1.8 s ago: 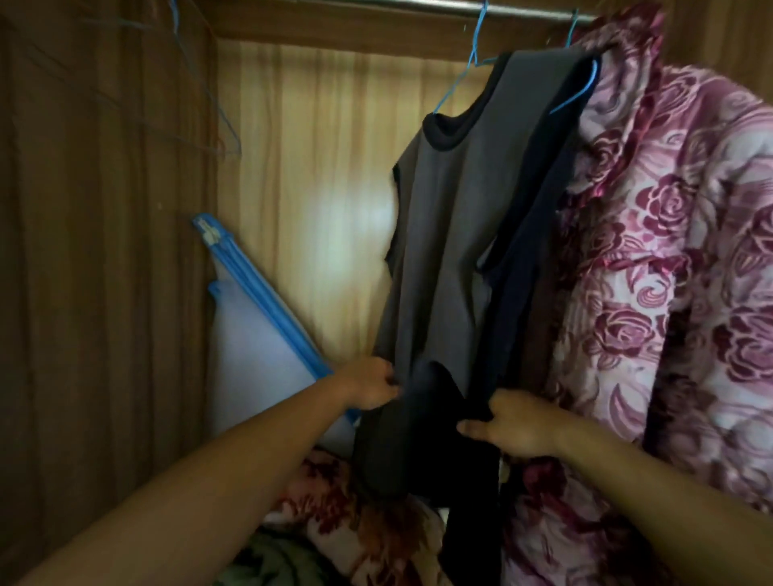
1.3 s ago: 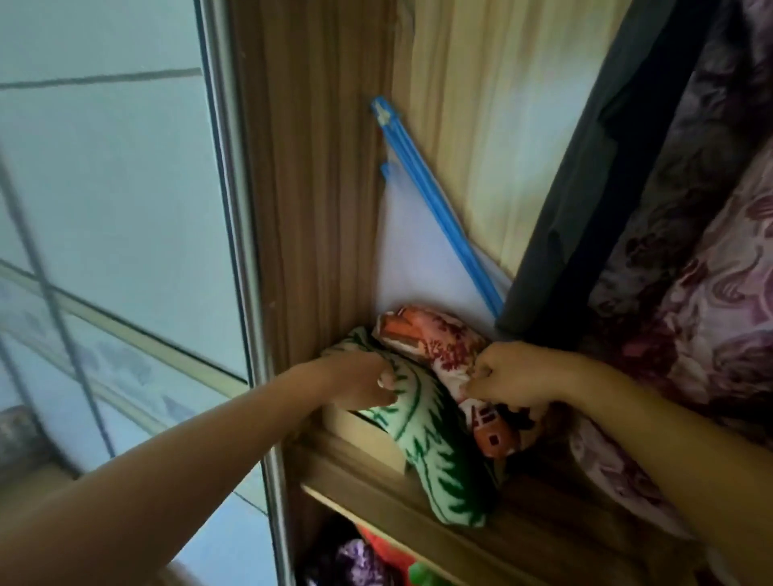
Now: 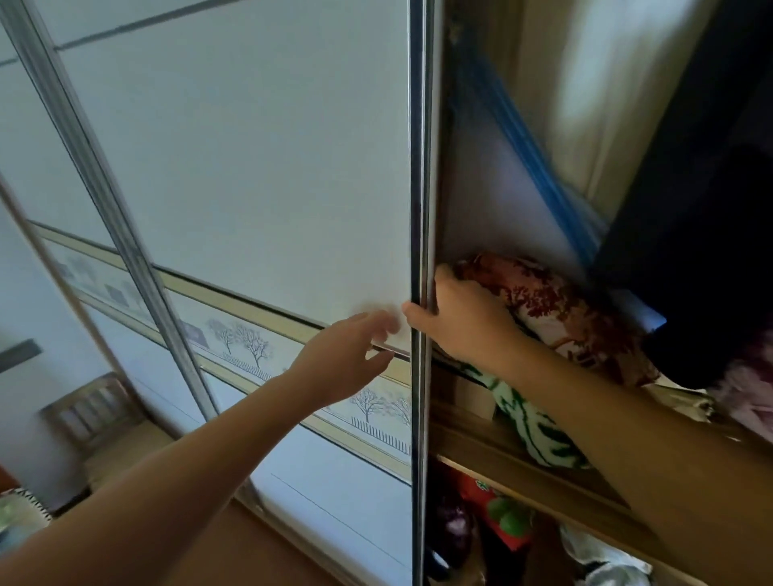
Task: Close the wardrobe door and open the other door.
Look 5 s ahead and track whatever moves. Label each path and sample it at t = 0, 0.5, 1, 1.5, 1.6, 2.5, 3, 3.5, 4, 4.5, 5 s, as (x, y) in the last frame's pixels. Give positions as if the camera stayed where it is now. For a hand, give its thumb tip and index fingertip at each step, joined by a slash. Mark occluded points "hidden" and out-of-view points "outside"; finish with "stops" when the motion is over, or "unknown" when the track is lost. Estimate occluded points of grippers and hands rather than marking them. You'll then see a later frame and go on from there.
white sliding wardrobe door: (266, 205) (403, 229) (578, 243) (670, 262) (656, 260) (657, 256) (653, 269) (218, 352) stops
left hand: (393, 351)/(398, 329) (564, 418)/(579, 393) (705, 519)/(756, 478) outside outside outside outside (742, 543)/(738, 501) (390, 483)/(389, 447) (271, 410)/(281, 387) (231, 379)/(246, 362)
right hand: (401, 300)/(432, 294) (605, 354)/(645, 387) outside outside outside outside outside outside (447, 494)/(448, 461) (272, 422)/(289, 407) (249, 375)/(271, 368)

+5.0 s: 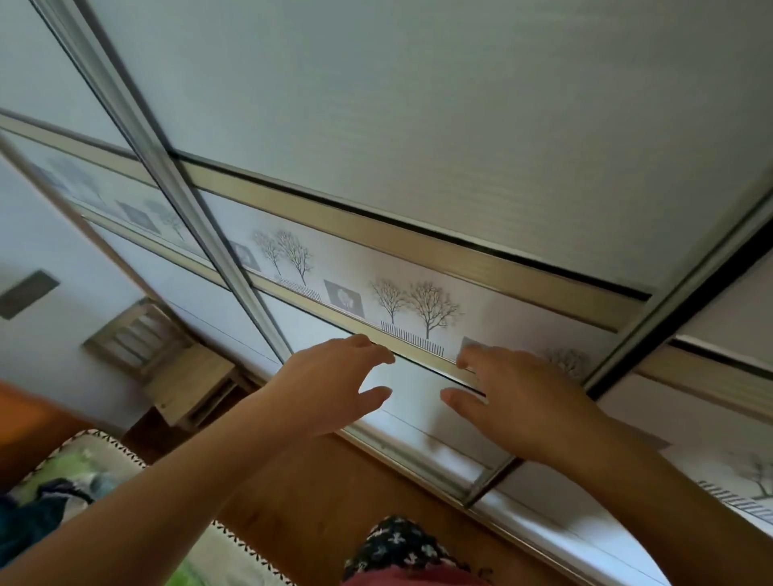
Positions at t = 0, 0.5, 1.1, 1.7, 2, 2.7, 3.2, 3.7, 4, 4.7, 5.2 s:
white sliding wardrobe door: (435, 169) (435, 169) (321, 115) (370, 123) (354, 120) (324, 113) (278, 100) (299, 103) (328, 108) (284, 92) (213, 85)
left hand: (392, 382)/(398, 347) (306, 305)/(323, 286) (267, 263)/(289, 242) (267, 254)/(281, 240) (251, 278)/(242, 267) (254, 261)/(260, 249) (244, 254)/(234, 252) (313, 289)/(339, 274) (409, 352)/(444, 341) (389, 330)/(394, 320) (335, 299)/(347, 290)
right hand: (439, 388)/(452, 363) (345, 305)/(369, 295) (348, 233)/(336, 173) (397, 249)/(388, 185) (417, 255)/(413, 190) (373, 237)/(362, 176) (350, 230)/(308, 166) (413, 216)/(427, 152) (484, 252)/(569, 190) (408, 215)/(447, 187) (326, 193)/(356, 172)

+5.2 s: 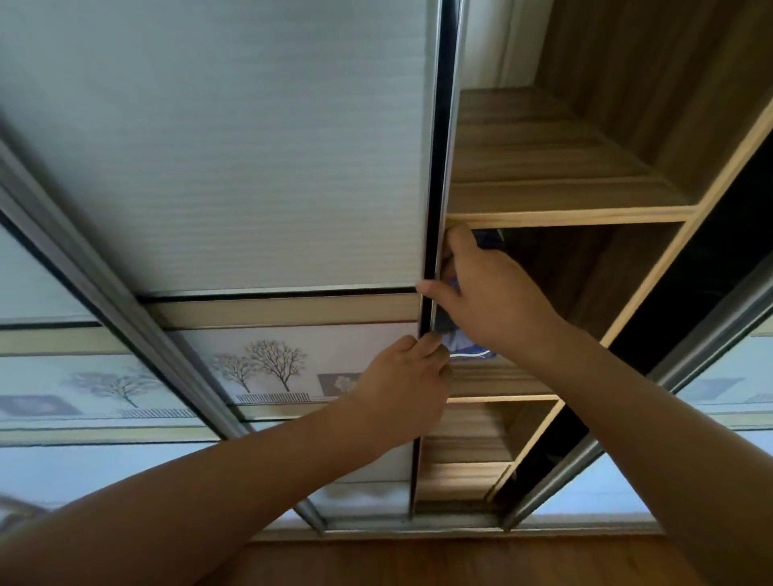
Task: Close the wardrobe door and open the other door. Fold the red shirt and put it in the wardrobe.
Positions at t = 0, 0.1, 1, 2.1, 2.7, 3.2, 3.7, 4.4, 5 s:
white sliding wardrobe door: (254, 199) (244, 202) (134, 196) (96, 210) (109, 244) hidden hidden hidden hidden
left hand: (442, 388)/(432, 373) (431, 385)/(422, 365) (325, 364)/(318, 352) (236, 352)/(238, 343) (324, 366)/(331, 346) (646, 465)/(643, 442) outside outside outside
right hand: (416, 281)/(438, 251) (397, 280)/(422, 255) (214, 301)/(250, 264) (86, 304)/(143, 255) (403, 333)/(426, 337) (733, 507)/(751, 492) outside outside unknown

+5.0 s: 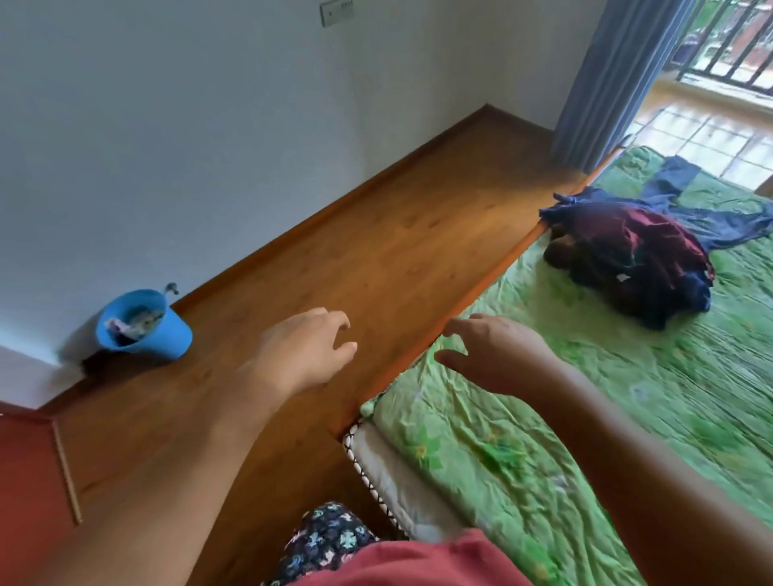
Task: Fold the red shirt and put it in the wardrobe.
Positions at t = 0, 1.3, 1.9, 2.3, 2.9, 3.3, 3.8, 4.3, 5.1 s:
red button-up shirt: (640, 239) (640, 239) (640, 239) (640, 239) (640, 239) (647, 241) (643, 237) (696, 182) (740, 170)
left hand: (356, 336)/(350, 319) (362, 136)/(375, 130) (511, 91)/(522, 91) (567, 78)/(575, 81) (632, 127)/(642, 133) (621, 188)/(621, 201) (631, 201)/(628, 206) outside outside
right hand: (432, 351)/(439, 332) (391, 158)/(409, 166) (525, 118)/(541, 129) (573, 104)/(588, 118) (632, 158)/(641, 174) (606, 216)/(612, 223) (648, 220)/(653, 209) (765, 135)/(752, 142) outside

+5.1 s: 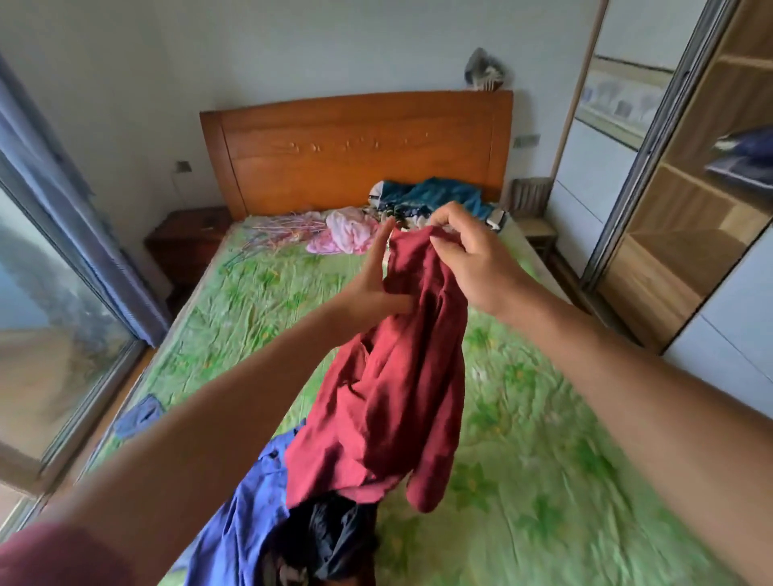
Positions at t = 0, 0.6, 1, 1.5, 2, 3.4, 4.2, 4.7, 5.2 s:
red button-up shirt: (393, 381) (466, 319) (457, 311) (438, 327) (452, 326) (513, 377) (517, 354) (510, 348) (495, 326)
left hand: (403, 309)/(400, 228) (471, 202)/(474, 190) (397, 221)/(404, 228) (472, 166)/(472, 159) (462, 242)/(474, 206) (434, 281)/(439, 268) (520, 232)/(526, 225) (532, 213)/(534, 209) (495, 192)/(521, 183)
right hand: (429, 238)/(426, 238) (511, 282)/(523, 282) (548, 212)/(555, 219) (479, 261)/(479, 248) (486, 192)/(471, 201) (620, 268)/(617, 274) (563, 237)/(553, 243) (556, 250)/(523, 219) (532, 245)/(511, 228)

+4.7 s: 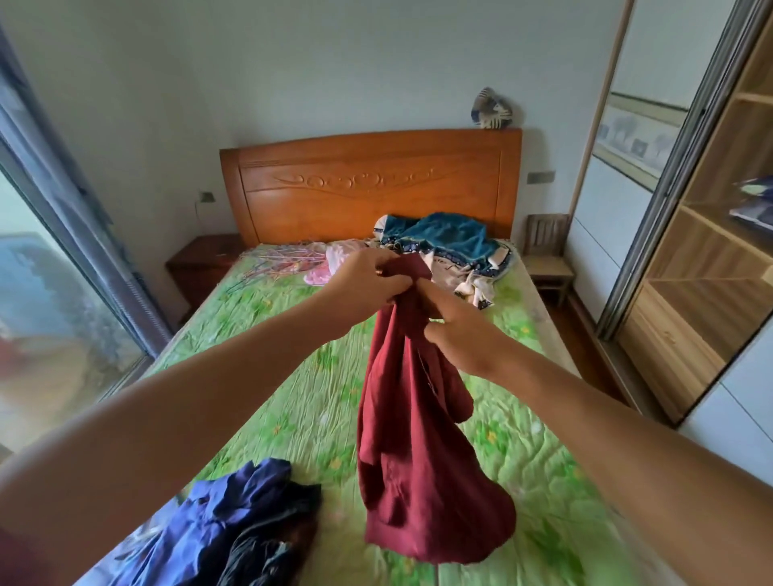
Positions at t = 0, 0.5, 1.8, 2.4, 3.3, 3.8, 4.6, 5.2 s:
red button-up shirt: (417, 423) (401, 394) (416, 356) (369, 509) (407, 495) (421, 541) (419, 541) (429, 533)
left hand: (407, 284)/(411, 279) (355, 261)/(367, 257) (291, 225)/(304, 184) (267, 298)/(282, 270) (364, 380)/(363, 371) outside/(371, 550) outside outside
right hand: (428, 328)/(401, 289) (421, 315)/(399, 296) (476, 224)/(478, 190) (491, 315)/(480, 292) (430, 389)/(438, 376) (449, 579)/(447, 525) outside outside

